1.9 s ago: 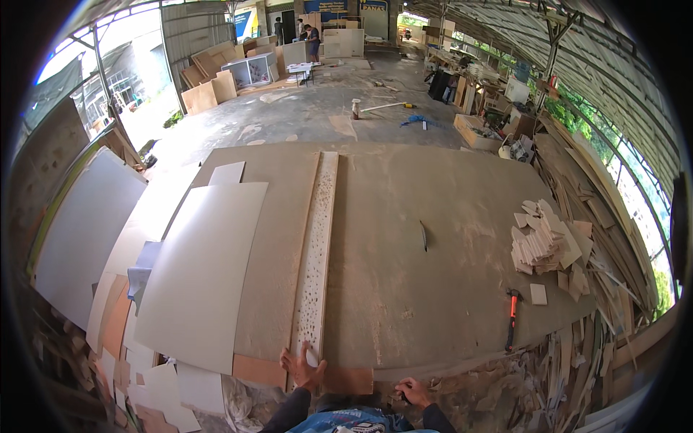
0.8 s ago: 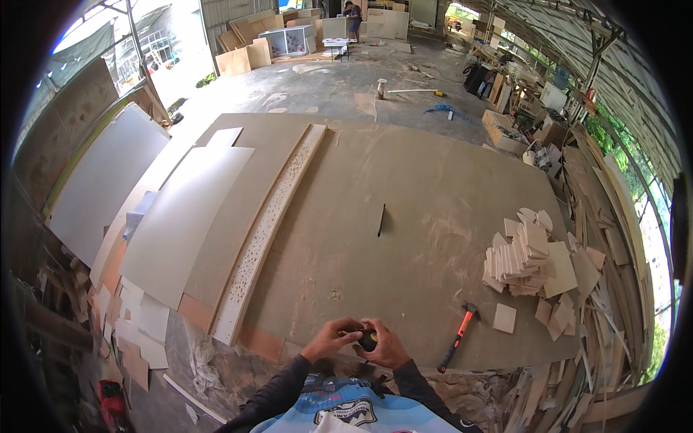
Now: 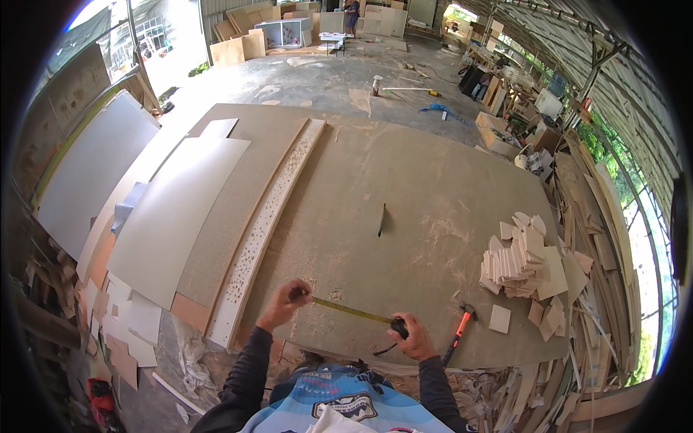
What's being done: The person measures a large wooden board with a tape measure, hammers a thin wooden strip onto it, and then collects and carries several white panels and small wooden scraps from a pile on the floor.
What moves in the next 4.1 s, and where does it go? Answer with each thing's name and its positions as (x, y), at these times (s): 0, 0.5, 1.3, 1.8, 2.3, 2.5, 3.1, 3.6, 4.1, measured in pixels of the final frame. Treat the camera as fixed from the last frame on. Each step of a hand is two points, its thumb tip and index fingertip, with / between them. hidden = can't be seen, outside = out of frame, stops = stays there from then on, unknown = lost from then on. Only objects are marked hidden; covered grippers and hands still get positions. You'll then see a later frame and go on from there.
black and yellow tape measure: (398, 327) (434, 296) (442, 249) (433, 241) (431, 243) (431, 242) (428, 244) (423, 242) (420, 241)
long speckled wooden guide board: (264, 225) (264, 225) (273, 207) (275, 199) (276, 200) (276, 199) (275, 199) (270, 199) (268, 198)
left hand: (310, 299)/(308, 294) (256, 256)/(246, 243) (244, 309)/(219, 279) (241, 310)/(218, 279) (241, 309)/(217, 279) (242, 308)/(218, 278) (239, 307)/(215, 278) (235, 305)/(213, 275) (233, 303)/(211, 274)
right hand: (391, 332)/(399, 317) (429, 298)/(431, 291) (440, 252)/(440, 247) (431, 246)/(432, 242) (429, 246)/(430, 242) (429, 245)/(430, 241) (426, 246)/(427, 241) (421, 245)/(422, 240) (418, 244)/(420, 240)

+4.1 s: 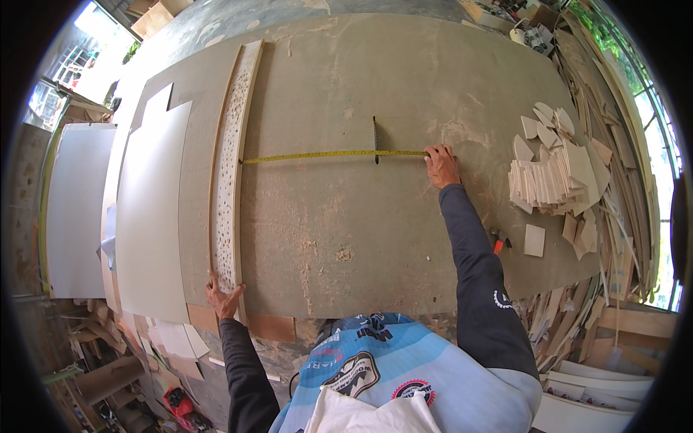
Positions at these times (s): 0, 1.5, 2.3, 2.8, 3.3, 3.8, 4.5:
black and yellow tape measure: (430, 156) (422, 162) (198, 272) (193, 276) stops
orange-handled claw hammer: (498, 245) (498, 245) (498, 245) (498, 245) (497, 251) (463, 251) (262, 245)
long speckled wooden guide board: (227, 165) (234, 184) stops
left hand: (242, 290)/(208, 270) (244, 286)/(209, 271) (264, 284)/(229, 268) (259, 277)/(221, 262) (250, 279)/(213, 264) (247, 278)/(210, 265) (241, 226)/(220, 211)
right hand: (428, 158)/(428, 151) (420, 167)/(421, 156) (211, 280)/(201, 276) (251, 251)/(255, 233) (481, 280)/(495, 276) (449, 266)/(452, 262) (260, 278)/(269, 270)

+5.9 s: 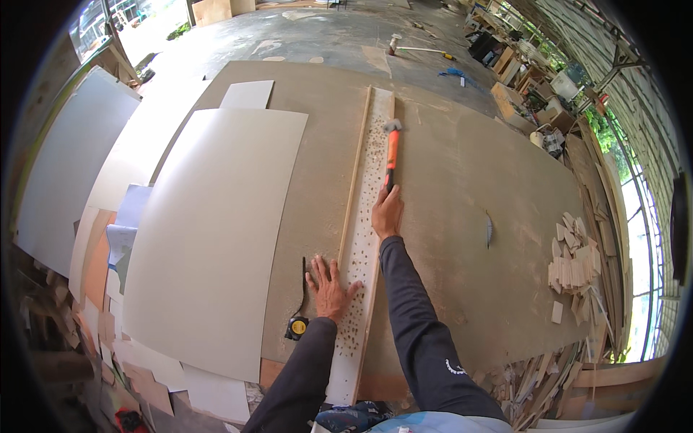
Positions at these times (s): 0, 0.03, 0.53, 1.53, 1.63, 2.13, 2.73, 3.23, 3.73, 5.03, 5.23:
orange-handled claw hammer: (391, 158) (394, 152) (387, 153) (388, 338) (393, 338) (389, 337) (359, 326) (349, 318) (349, 318) hidden hidden
left hand: (359, 284)/(332, 260) (359, 284)/(331, 261) (359, 283)/(332, 260) (344, 358)/(334, 334) (345, 358)/(334, 334) (347, 354)/(335, 331) (345, 353)/(333, 329) (323, 344)/(319, 326) (402, 380)/(417, 364) (563, 352)/(565, 347) (571, 341)/(576, 329)
right hand: (382, 186)/(388, 191) (381, 184)/(386, 189) (373, 182)/(380, 186) (378, 356)/(385, 353) (377, 356)/(384, 352) (378, 352)/(385, 352) (361, 344)/(369, 345) (360, 371)/(366, 364) (435, 422)/(432, 421) outside outside

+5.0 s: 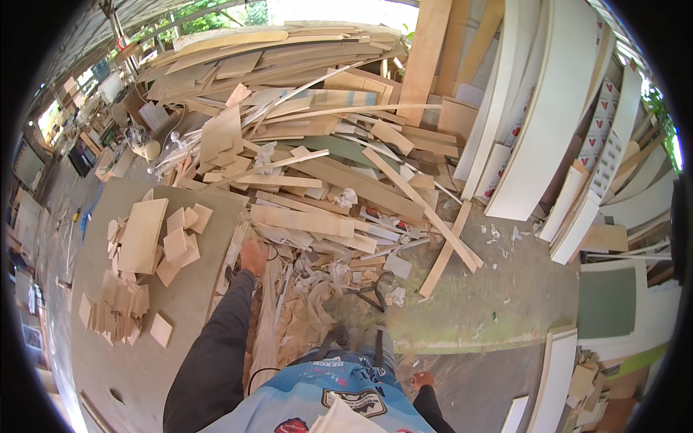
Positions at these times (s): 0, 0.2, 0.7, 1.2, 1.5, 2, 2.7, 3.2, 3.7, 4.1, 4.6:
long white panel with saw slits: hidden hidden hidden hidden hidden hidden (292, 142) (287, 140) (280, 134) (309, 126) (381, 149)
left hand: (266, 249)/(260, 242) (258, 222)/(245, 209) (240, 206)/(217, 203) (239, 214)/(222, 206) (239, 214)/(224, 205) (237, 216)/(223, 208) (239, 212)/(226, 206) (240, 213)/(226, 207) (237, 214)/(225, 206) (231, 221)/(220, 216) (345, 168)/(355, 174)
right hand: (413, 373)/(413, 376) (418, 356)/(419, 358) (425, 245)/(426, 249) (307, 168)/(312, 167) (298, 197)/(308, 200) (326, 193)/(337, 199) (316, 147)/(315, 151) (306, 145)/(306, 147) (317, 154)/(319, 155) (391, 157)/(391, 156) (492, 207)/(490, 203)

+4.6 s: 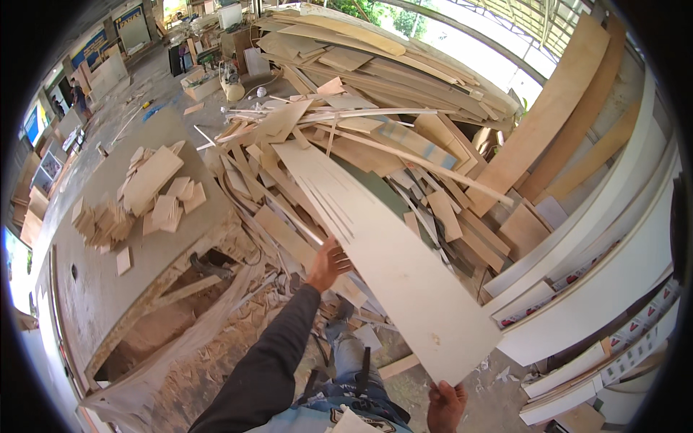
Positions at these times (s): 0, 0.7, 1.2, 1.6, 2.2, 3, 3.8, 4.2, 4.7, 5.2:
long white panel with saw slits: (374, 244) (416, 315) (361, 333) (186, 408) (87, 396) (81, 370) (56, 348) (80, 358) (58, 350) (73, 363)
left hand: (333, 236)/(347, 245) (408, 383)/(411, 373) (367, 432)/(368, 424) outside outside outside outside outside outside outside
right hand: (444, 384)/(447, 377) outside (418, 422)/(445, 400) outside outside (117, 395)/(125, 396) (80, 386)/(88, 384) (107, 385)/(116, 384) (84, 384)/(93, 383) (94, 386)/(104, 386)

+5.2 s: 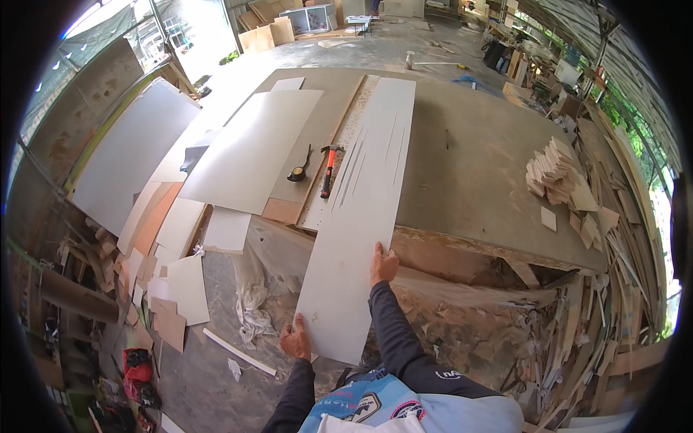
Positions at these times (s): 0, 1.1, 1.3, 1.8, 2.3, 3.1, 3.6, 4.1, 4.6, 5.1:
long white panel with saw slits: (368, 189) (376, 173) (370, 206) (380, 175) (389, 170) (406, 161) (410, 155) (406, 155) (411, 162) (396, 151)
left hand: (298, 316)/(295, 331) (307, 313)/(304, 328) (304, 322)/(300, 339) (314, 315)/(311, 333) (317, 296)/(314, 311) (370, 264)/(360, 266) (366, 268)/(360, 270) (373, 268)/(365, 266) (380, 273)/(368, 276) (342, 265)/(336, 264)
right hand: (378, 243)/(384, 255) (385, 244)/(394, 253) (381, 253)/(389, 261) (390, 245)/(400, 253) (401, 221)/(408, 231) (429, 194)/(440, 193) (429, 192)/(438, 194) (395, 167)/(393, 159) (343, 255)/(337, 252) (411, 201)/(419, 192)

